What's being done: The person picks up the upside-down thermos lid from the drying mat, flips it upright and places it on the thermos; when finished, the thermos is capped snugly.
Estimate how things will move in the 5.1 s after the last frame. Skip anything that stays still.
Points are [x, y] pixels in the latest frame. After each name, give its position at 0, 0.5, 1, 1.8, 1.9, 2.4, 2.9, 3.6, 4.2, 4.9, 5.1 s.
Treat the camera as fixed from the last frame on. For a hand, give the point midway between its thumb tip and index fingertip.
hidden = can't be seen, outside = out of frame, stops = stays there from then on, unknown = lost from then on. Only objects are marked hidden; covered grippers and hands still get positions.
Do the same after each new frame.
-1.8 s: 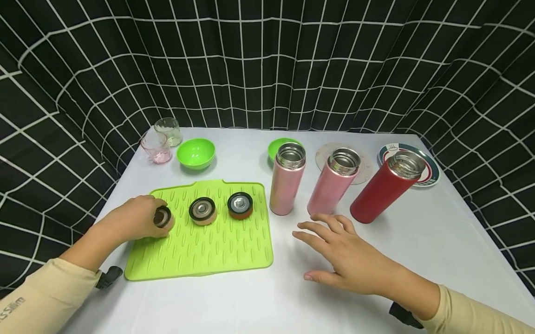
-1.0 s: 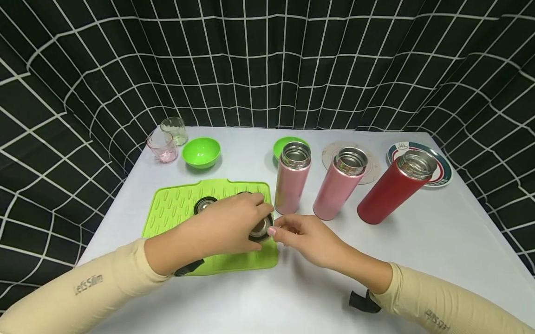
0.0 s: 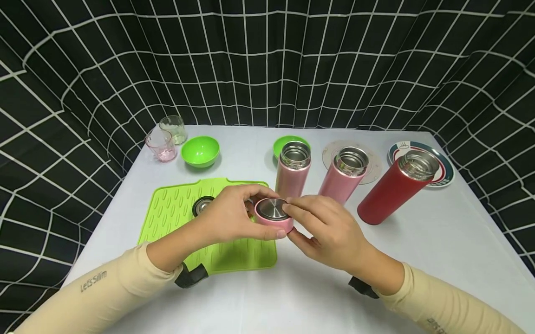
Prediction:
pink thermos lid: [273, 214] [290, 143] [298, 150] [296, 150] stops
left hand: [287, 217] [301, 144] [309, 150] [302, 149] [301, 148] [301, 150] stops
right hand: [291, 216] [305, 185] [290, 181] stops

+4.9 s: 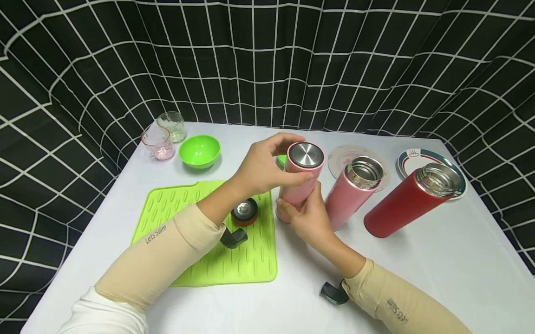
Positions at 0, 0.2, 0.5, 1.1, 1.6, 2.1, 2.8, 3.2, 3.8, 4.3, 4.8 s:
pink thermos lid: hidden hidden hidden hidden hidden hidden [200, 212] [201, 211] [222, 220] [261, 243] [268, 247]
left hand: [313, 159] [314, 159] [316, 161] [310, 158] [313, 160] [312, 159] [225, 167] [207, 215] [226, 223] [267, 248] [280, 253]
right hand: [294, 190] [292, 189] [294, 189] [292, 189] [294, 189] [296, 190] [293, 201] [295, 234] [270, 243] [270, 243] [284, 252]

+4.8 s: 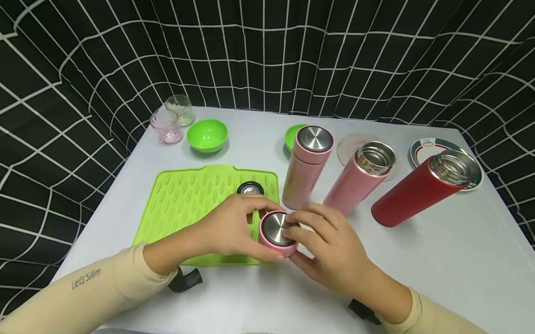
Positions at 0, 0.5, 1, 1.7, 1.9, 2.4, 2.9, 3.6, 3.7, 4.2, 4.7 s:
pink thermos lid: [278, 233] [279, 217] [292, 213] [368, 221] [363, 223] stops
pink thermos: [358, 180] [357, 183] [356, 189] [327, 246] stops
left hand: [289, 239] [289, 223] [301, 218] [374, 226] [372, 227] [370, 223] [367, 224] stops
right hand: [294, 238] [366, 187] [345, 199] [322, 251] stops

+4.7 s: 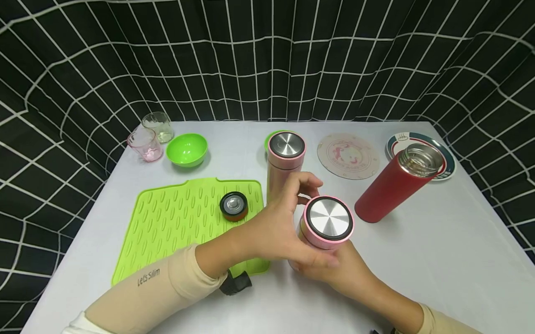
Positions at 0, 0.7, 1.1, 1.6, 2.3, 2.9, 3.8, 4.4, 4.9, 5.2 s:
pink thermos lid: [327, 222] [325, 221] [326, 223] [325, 223] [324, 221] [333, 219] [348, 151] stops
red thermos lid: [234, 206] [234, 206] [234, 206] [234, 206] [234, 206] [234, 206] [234, 205] [232, 205] [278, 275] [281, 274]
pink thermos: [311, 246] [309, 246] [309, 249] [309, 250] [308, 248] [317, 242] [333, 181] [334, 185] stops
left hand: [334, 222] [338, 226] [337, 223] [337, 225] [337, 228] [317, 225] [240, 202] [240, 208] [282, 275] [290, 278]
right hand: [303, 255] [303, 252] [303, 254] [303, 253] [304, 256] [309, 250] [328, 188] [339, 234] [287, 265] [288, 264]

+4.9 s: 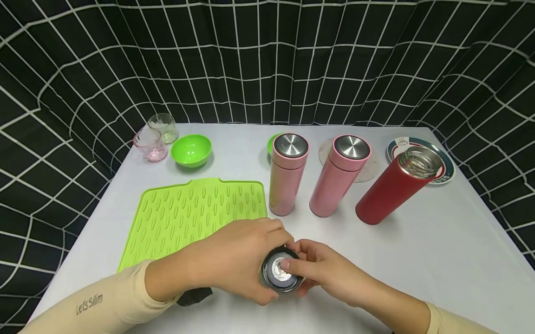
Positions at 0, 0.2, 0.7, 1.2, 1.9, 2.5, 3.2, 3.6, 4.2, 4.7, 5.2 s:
red thermos lid: [282, 270] [285, 269] [295, 243] [274, 217] [271, 213] [331, 216] stops
red thermos: [396, 186] [396, 186] [396, 186] [396, 186] [378, 218] [310, 243] stops
left hand: [286, 271] [293, 274] [308, 250] [287, 224] [285, 218] [341, 220] [336, 220] stops
right hand: [290, 262] [291, 261] [310, 255] [407, 195] [362, 226] [304, 252] [302, 256] stops

